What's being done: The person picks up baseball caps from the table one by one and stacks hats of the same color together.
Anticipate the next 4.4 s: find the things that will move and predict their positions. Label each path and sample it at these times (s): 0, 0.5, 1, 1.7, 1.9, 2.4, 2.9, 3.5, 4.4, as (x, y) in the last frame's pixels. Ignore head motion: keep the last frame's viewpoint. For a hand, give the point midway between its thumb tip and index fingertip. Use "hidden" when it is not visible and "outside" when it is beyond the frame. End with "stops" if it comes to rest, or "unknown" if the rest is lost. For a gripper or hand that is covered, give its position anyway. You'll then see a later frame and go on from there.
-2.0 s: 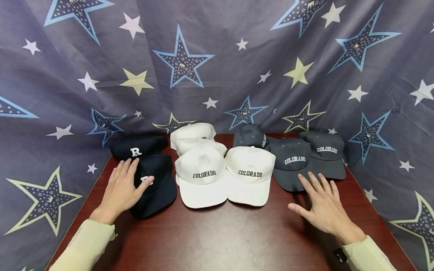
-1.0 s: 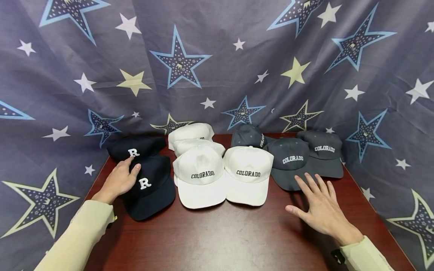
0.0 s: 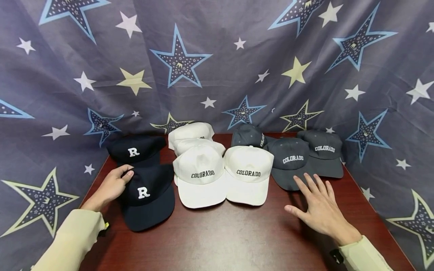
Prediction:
navy cap with white R: (146, 196) (145, 203) (154, 216) (175, 230) (180, 232) (185, 237) stops
left hand: (130, 171) (128, 177) (139, 186) (164, 199) (168, 202) (175, 208) (176, 206) (177, 202) (171, 198)
right hand: (284, 191) (282, 192) (279, 195) (274, 197) unknown

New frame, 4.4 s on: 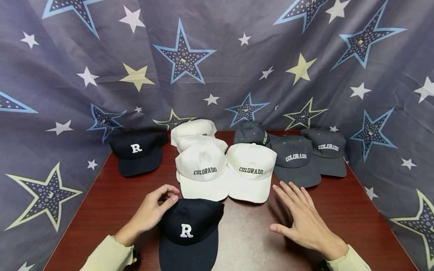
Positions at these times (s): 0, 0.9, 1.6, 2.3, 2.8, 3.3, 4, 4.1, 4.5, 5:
navy cap with white R: (139, 152) (139, 152) (139, 152) (139, 152) (144, 153) (144, 152) (145, 160) (144, 162) (146, 169) (145, 175)
left hand: (174, 194) (151, 168) (141, 144) (133, 138) (132, 137) (133, 139) (135, 143) (135, 144) (133, 146) (135, 154)

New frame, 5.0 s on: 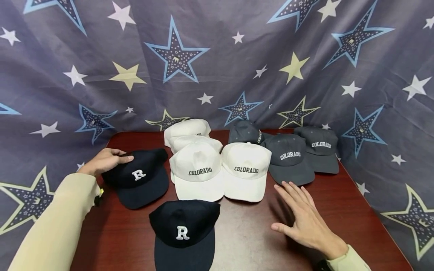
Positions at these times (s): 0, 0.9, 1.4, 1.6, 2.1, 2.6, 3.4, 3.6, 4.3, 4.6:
navy cap with white R: (138, 178) (136, 179) (138, 169) (139, 167) (160, 178) (174, 204) (182, 229) (184, 233) stops
left hand: (127, 156) (127, 158) (119, 144) (119, 140) (141, 149) (159, 173) (173, 198) (175, 205) (177, 211) (175, 210)

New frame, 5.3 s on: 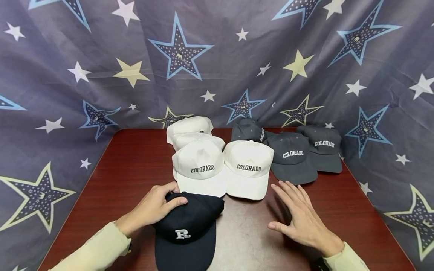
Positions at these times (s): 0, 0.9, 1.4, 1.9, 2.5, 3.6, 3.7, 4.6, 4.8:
navy cap with white R: (186, 230) (177, 226) (177, 228) (174, 233) (175, 245) stops
left hand: (177, 199) (166, 198) (166, 197) (165, 193) (168, 177) (189, 155) (190, 155) (190, 151) (190, 148)

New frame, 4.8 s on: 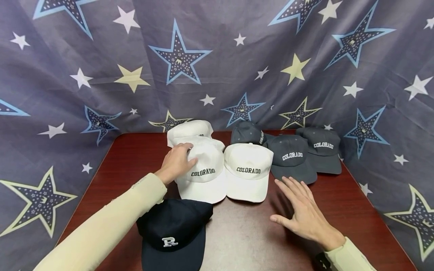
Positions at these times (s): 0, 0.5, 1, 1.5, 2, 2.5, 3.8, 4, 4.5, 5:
white COLORADO cap: (202, 172) (209, 161) (225, 164) (241, 186) (249, 209) (245, 226) (239, 232) stops
left hand: (190, 151) (195, 141) (209, 141) (228, 160) (240, 179) (238, 197) (222, 206) (222, 205) (221, 205) (223, 196)
right hand: (267, 198) (268, 199) (273, 195) (279, 192) (283, 188) (283, 188) (279, 190) (279, 190) (277, 189) (274, 185)

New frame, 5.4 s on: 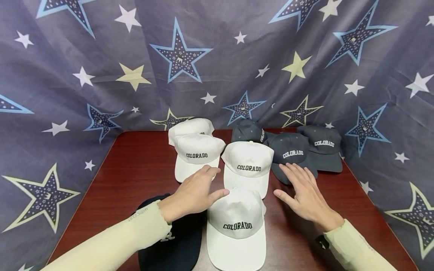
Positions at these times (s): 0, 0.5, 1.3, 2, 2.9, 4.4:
left hand: (219, 180) (206, 179) (189, 180) (185, 181) stops
right hand: (271, 178) (268, 172) (260, 163) (251, 154) (249, 152) (253, 149)

